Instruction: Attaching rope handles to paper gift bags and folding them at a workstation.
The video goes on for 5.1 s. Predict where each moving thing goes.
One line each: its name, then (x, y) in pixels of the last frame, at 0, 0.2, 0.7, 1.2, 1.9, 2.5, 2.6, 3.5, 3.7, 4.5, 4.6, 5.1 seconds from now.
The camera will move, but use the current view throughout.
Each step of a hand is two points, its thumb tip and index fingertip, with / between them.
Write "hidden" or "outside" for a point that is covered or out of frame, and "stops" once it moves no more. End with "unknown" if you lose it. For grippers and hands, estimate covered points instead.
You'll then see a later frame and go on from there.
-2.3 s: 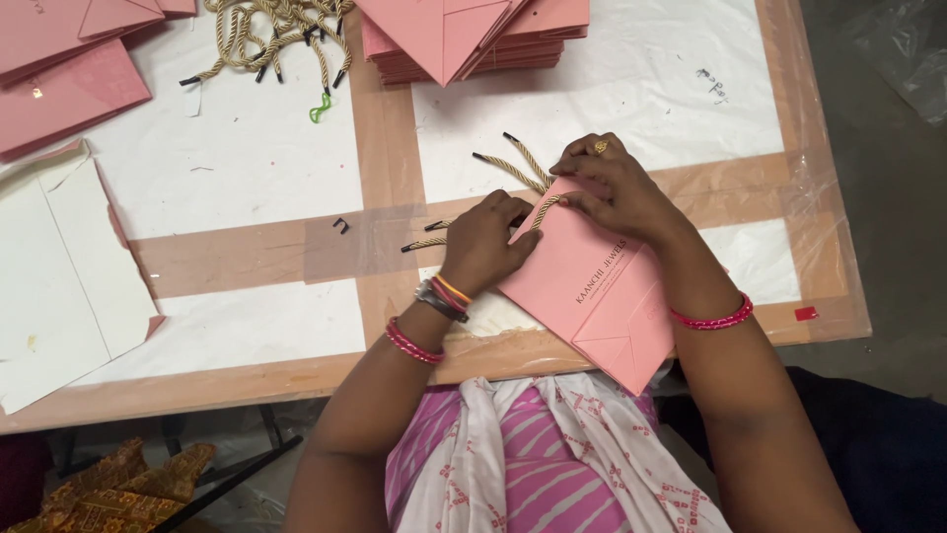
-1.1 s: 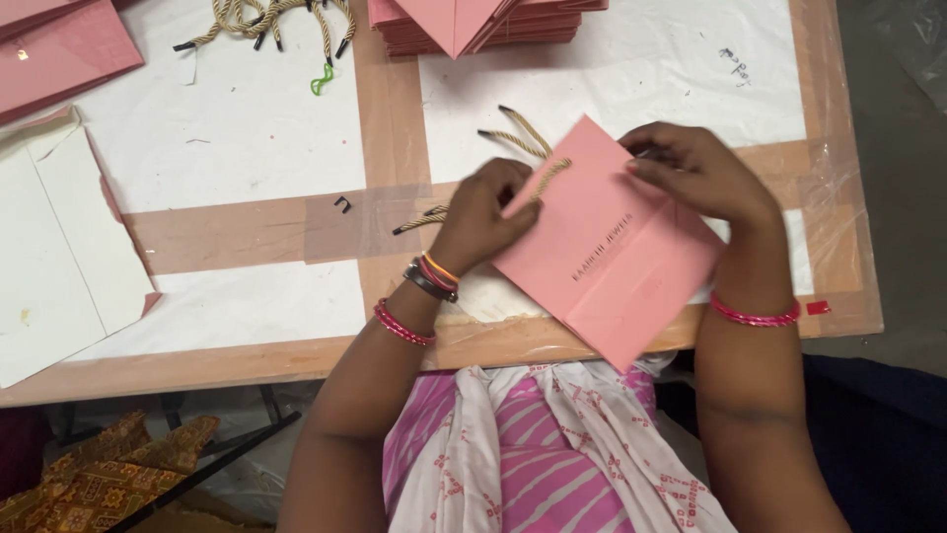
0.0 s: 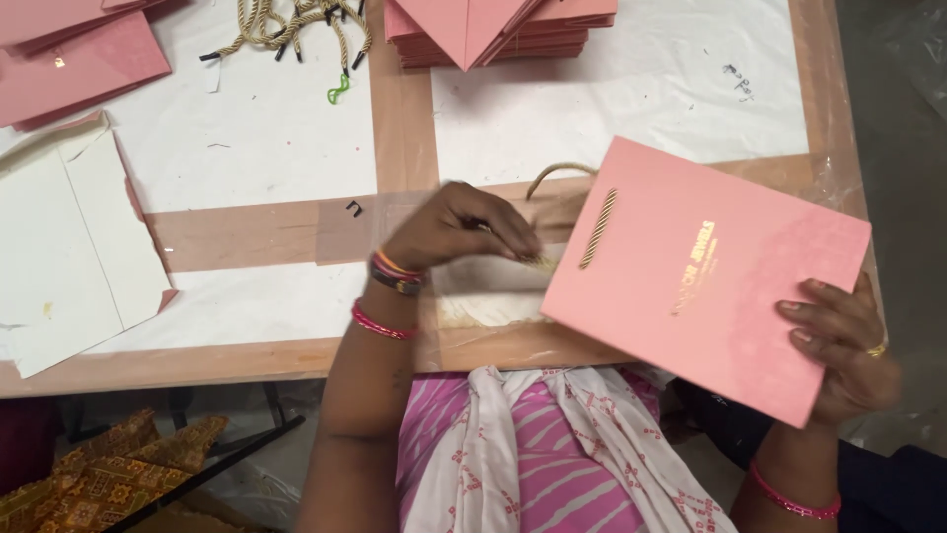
pink paper bag with rope handles: (704, 278) (713, 279) (651, 276) (357, 102) (135, 32) stops
pink paper bag with gold lettering: (463, 24) (463, 24) (463, 24) (472, 7) outside (595, 118) (602, 206) (569, 256) (557, 250) (558, 234) stops
gold twisted rope with black tips: hidden hidden hidden hidden hidden hidden hidden hidden hidden (577, 322) (577, 307) (651, 246)
left hand: (500, 255)/(511, 250) (455, 202)/(461, 163) (540, 315)/(539, 227) (256, 195)/(271, 158) (477, 82)/outside (465, 243)/(473, 248) (506, 296)/(518, 291) (310, 88)/(295, 75) (377, 63)/(362, 50) (534, 335)/(537, 321) (497, 318)/(499, 307) (555, 318)/(556, 307)
right hand: (808, 332)/(790, 338) (805, 328)/(799, 331) (741, 306)/(735, 307) (658, 266)/(667, 250) (668, 252)/(673, 247) (655, 292)/(660, 228) (633, 298)/(656, 241) (589, 363)/(619, 260) (589, 345)/(604, 257) (615, 328)/(612, 309) (658, 313)/(646, 294) (567, 321)/(562, 293)

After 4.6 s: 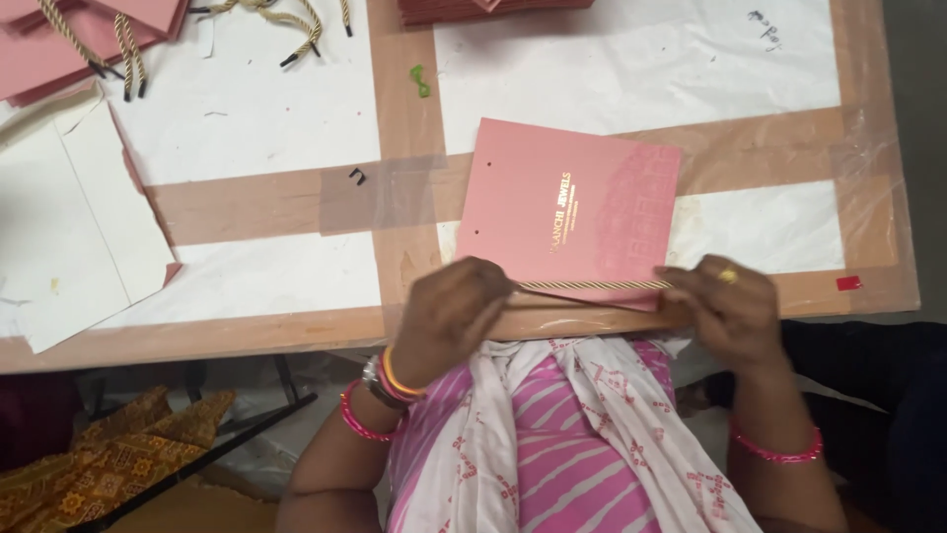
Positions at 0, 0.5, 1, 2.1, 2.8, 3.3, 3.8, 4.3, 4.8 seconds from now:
pink paper bag with gold lettering: (570, 212) (570, 212) (565, 209) (687, 259) (683, 252) (677, 252) (660, 248) (661, 246) (632, 272)
gold twisted rope with black tips: (589, 284) (668, 218) (716, 190) (693, 323) (682, 325) (671, 311) (611, 280) (602, 281) (605, 293)
left hand: (506, 299)/(507, 288) (566, 298)/(567, 286) (484, 187)/(471, 162) (612, 319)/(653, 269) (603, 339)/(648, 277) (600, 335)/(635, 268) (585, 299)/(602, 255) (588, 293)/(596, 257) (571, 293)/(589, 271)
right hand: (675, 288)/(662, 268) (579, 299)/(573, 270) (620, 241)/(619, 234) (658, 295)/(672, 299) (649, 293)/(654, 293) (640, 291)/(642, 294) (614, 285)/(617, 270) (609, 281)/(612, 272) (625, 296)/(614, 273)

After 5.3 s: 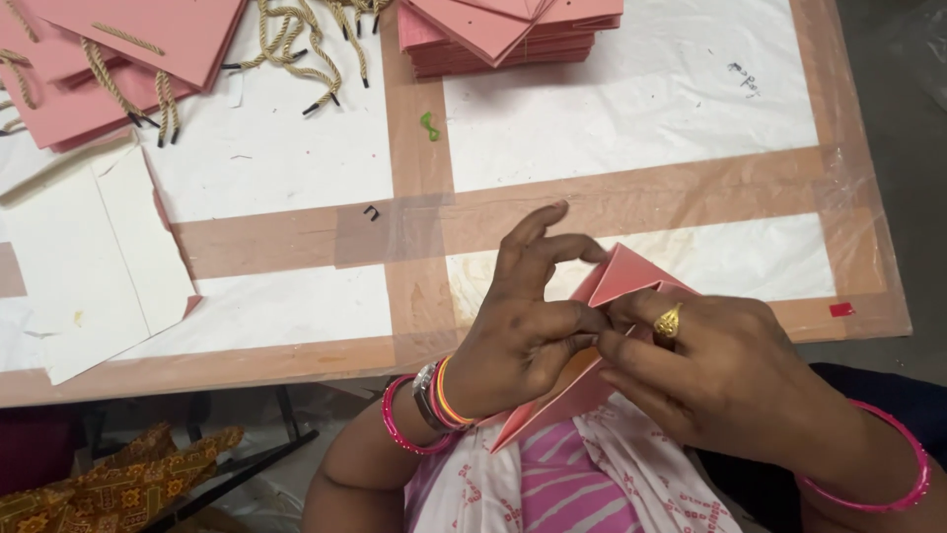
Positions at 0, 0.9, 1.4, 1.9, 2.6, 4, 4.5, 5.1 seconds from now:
pink paper bag with gold lettering: (599, 333) (606, 324) (643, 295) (645, 279) (651, 288) (638, 273) (647, 258) (643, 271)
gold twisted rope with black tips: (607, 318) (603, 251) (630, 244) (618, 226) (605, 233) (638, 247) (661, 241) (655, 254)
left hand: (593, 336)/(603, 328) (498, 250)/(487, 206) (542, 270)/(533, 247) (626, 356)/(612, 314) (542, 285)/(540, 241) (582, 406)/(600, 306) (586, 390)/(612, 305) (593, 388)/(617, 311)
right hand: (607, 377)/(611, 343) (642, 306)/(641, 286) (687, 328)/(673, 299) (624, 325)/(621, 305) (603, 309)/(596, 301) (618, 355)/(622, 343) (622, 355)/(621, 347) (625, 369)/(646, 384)

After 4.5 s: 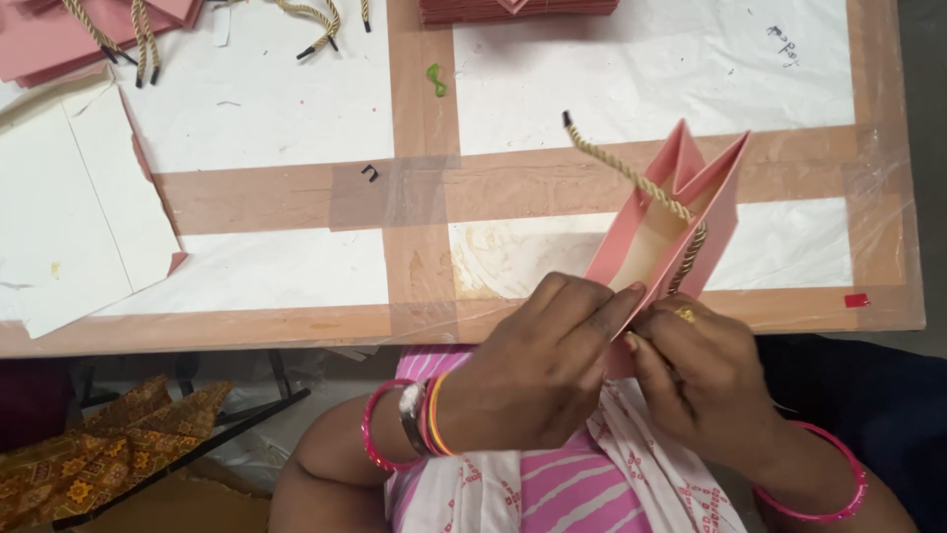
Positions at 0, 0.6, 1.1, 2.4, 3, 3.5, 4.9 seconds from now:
pink paper bag with gold lettering: (669, 237) (663, 250) (665, 265) (646, 276) (631, 274) (711, 281) (646, 216)
gold twisted rope with black tips: (688, 219) (677, 233) (663, 223) (591, 311) (557, 243) (560, 248) (517, 163)
left hand: (595, 373)/(632, 286) (602, 371)/(635, 292) (590, 395)/(616, 299) (515, 255)/(514, 254) (422, 226)/(392, 177) (343, 127)/(315, 94) (526, 287)/(522, 280)
right hand: (634, 338)/(635, 330) (635, 351)/(656, 368) (627, 334)/(635, 325) (609, 372)/(600, 340) (627, 371)/(657, 255) (799, 315)/(821, 235) (713, 347)/(692, 331)

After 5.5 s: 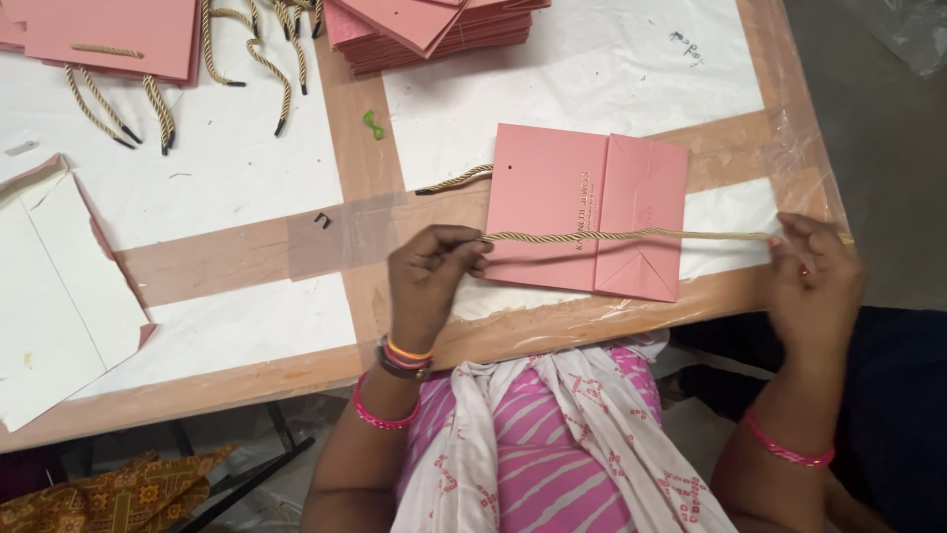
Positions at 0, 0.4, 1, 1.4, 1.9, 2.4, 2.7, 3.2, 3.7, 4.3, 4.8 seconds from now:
pink paper bag with gold lettering: (587, 212) (587, 212) (577, 207) (617, 234) (613, 252) (626, 254) (617, 260) (617, 262) (623, 261) (619, 274) (631, 269)
gold twisted rope with black tips: (459, 179) (459, 179) (425, 189) (478, 222) (475, 246) (484, 258) (475, 278) (481, 265) (491, 278) (500, 268) (503, 271)
gold twisted rope with black tips: (629, 234) (662, 229) (685, 187) (625, 262) (620, 303) (620, 313) (619, 316) (622, 304) (609, 319) (617, 301) (592, 298)
left hand: (477, 248)/(482, 238) (553, 289)/(557, 283) (513, 202)/(503, 169) (541, 272)/(550, 223) (563, 305)/(570, 265) (566, 311)/(580, 271) (564, 321)/(572, 274) (561, 320)/(576, 271) (572, 318)/(581, 270) (560, 316)/(582, 276) (572, 307)/(577, 287)
right hand: (768, 242)/(767, 224) (577, 293)/(577, 276) (600, 224)/(599, 219) (600, 248)/(606, 239) (595, 276)/(611, 278) (598, 285)/(612, 285) (596, 288)/(605, 291) (594, 288)/(602, 287) (590, 292)/(602, 296) (607, 301)/(613, 295) (590, 296)/(595, 296)

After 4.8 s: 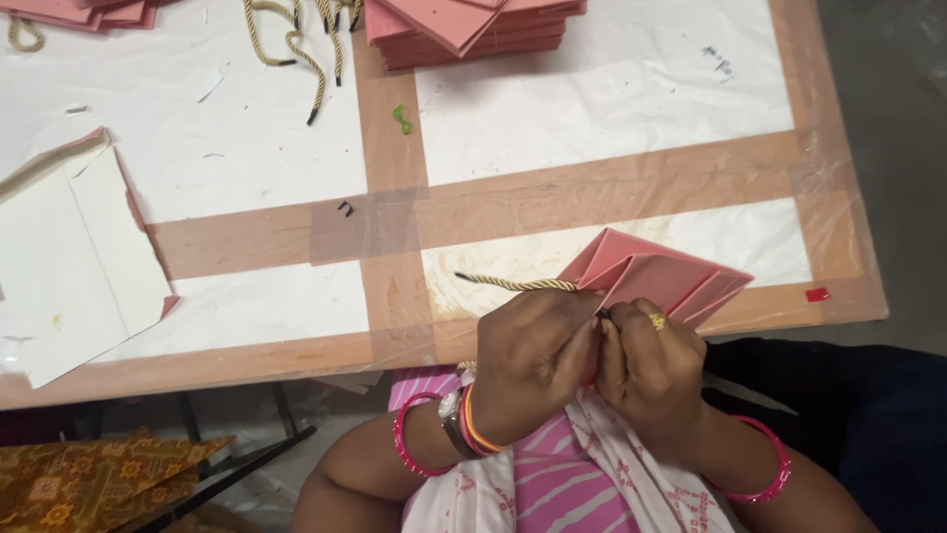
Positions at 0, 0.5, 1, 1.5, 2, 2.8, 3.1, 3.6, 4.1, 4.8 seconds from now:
pink paper bag with gold lettering: (648, 289) (627, 309) (615, 298) (589, 322) (580, 338) (599, 274) (637, 268) (647, 273) (655, 274) (647, 285)
gold twisted rope with black tips: (521, 284) (524, 289) (511, 233) (521, 223) (565, 258) (514, 176) (552, 187) (594, 201) (594, 211) (593, 232)
gold twisted rope with black tips: (608, 315) (608, 312) (605, 310) (602, 308) (593, 297) (587, 232) (635, 226) (659, 266) (664, 266) (656, 282)
left hand: (588, 324)/(594, 304) (567, 335)/(595, 301) (564, 317)/(577, 306) (565, 328)/(570, 323) (481, 257)/(474, 213) (510, 249)/(507, 257) (549, 315)/(559, 276) (563, 327)/(577, 301) (569, 356)/(583, 311) (571, 364)/(596, 325)
right hand: (606, 313)/(611, 313) (610, 313)/(608, 311) (577, 344)/(587, 305) (614, 359)/(596, 328) (623, 329)/(616, 310) (607, 352)/(607, 342) (586, 304)/(586, 292) (588, 327)/(601, 324) (597, 347)/(607, 350) (603, 365)/(602, 363)

